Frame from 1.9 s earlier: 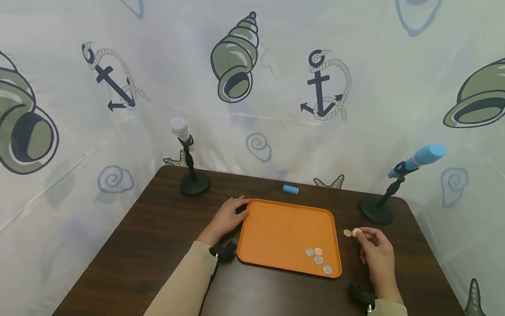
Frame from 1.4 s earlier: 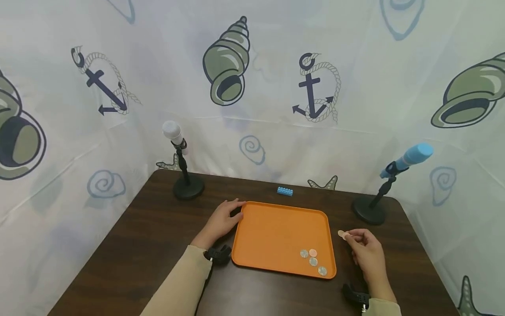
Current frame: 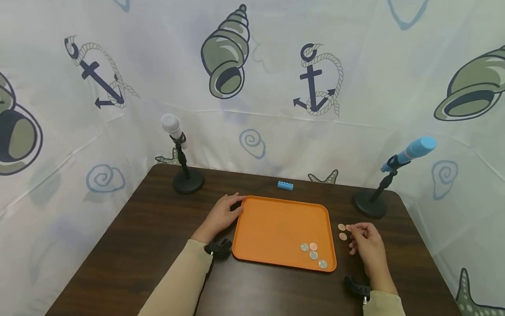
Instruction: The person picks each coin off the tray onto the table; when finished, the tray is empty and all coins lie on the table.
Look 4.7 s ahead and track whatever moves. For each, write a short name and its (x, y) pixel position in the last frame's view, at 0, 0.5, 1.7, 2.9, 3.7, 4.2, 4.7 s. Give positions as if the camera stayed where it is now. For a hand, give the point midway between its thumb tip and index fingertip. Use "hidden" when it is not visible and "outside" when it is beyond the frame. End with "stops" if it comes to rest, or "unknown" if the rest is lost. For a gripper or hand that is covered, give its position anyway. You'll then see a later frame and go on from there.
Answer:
copper coin: (313, 247) (313, 247) (313, 247) hidden (346, 240) (356, 242) (353, 241)
right hand: (345, 225) (337, 217) (307, 247) (309, 245) (341, 242) (349, 242) (347, 245)

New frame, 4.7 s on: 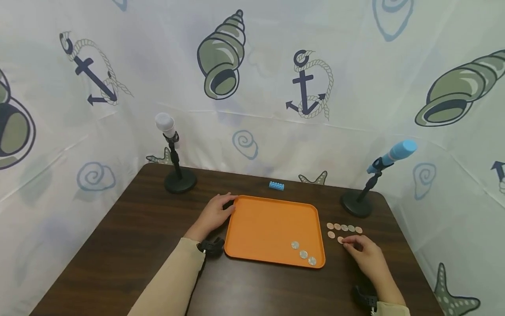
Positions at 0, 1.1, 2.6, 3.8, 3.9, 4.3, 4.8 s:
right hand: (335, 243) (334, 240) (297, 254) (296, 248) stops

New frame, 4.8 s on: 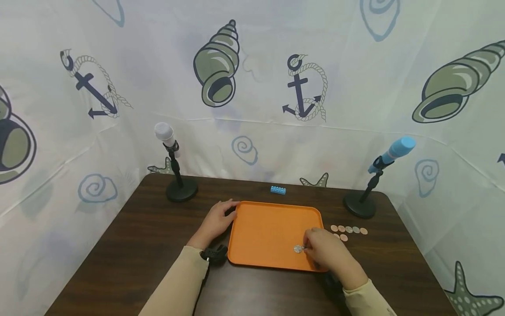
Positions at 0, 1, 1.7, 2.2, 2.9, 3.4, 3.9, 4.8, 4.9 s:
silver coin: (305, 249) (350, 234) (356, 245) (352, 239) stops
right hand: (299, 249) (341, 237) (351, 249) (347, 245) (345, 244) (333, 248) (309, 263) stops

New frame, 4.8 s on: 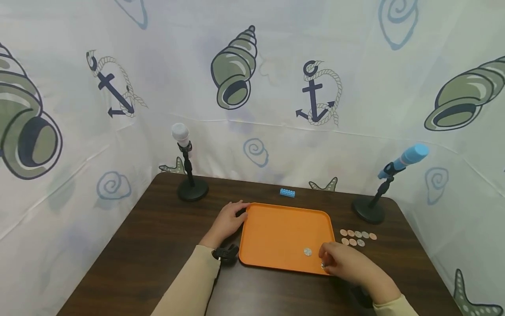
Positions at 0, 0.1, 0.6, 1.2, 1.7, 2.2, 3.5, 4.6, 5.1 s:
silver coin: (324, 265) (323, 264) (347, 257) (377, 249) (377, 247) (373, 242) (367, 243) stops
right hand: (316, 266) (316, 265) (319, 263) (369, 250) (369, 250) (362, 249) (354, 247) (301, 253) (298, 255)

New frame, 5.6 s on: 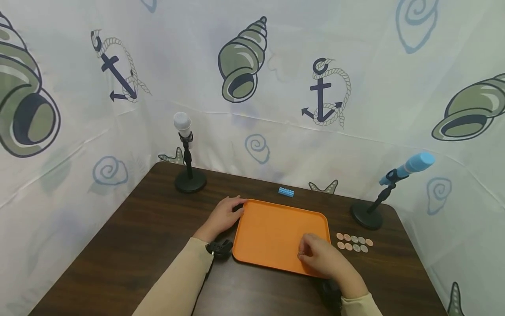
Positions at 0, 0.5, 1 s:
silver coin: (299, 256) (310, 246) (370, 244)
right hand: (293, 253) (305, 246) (362, 245)

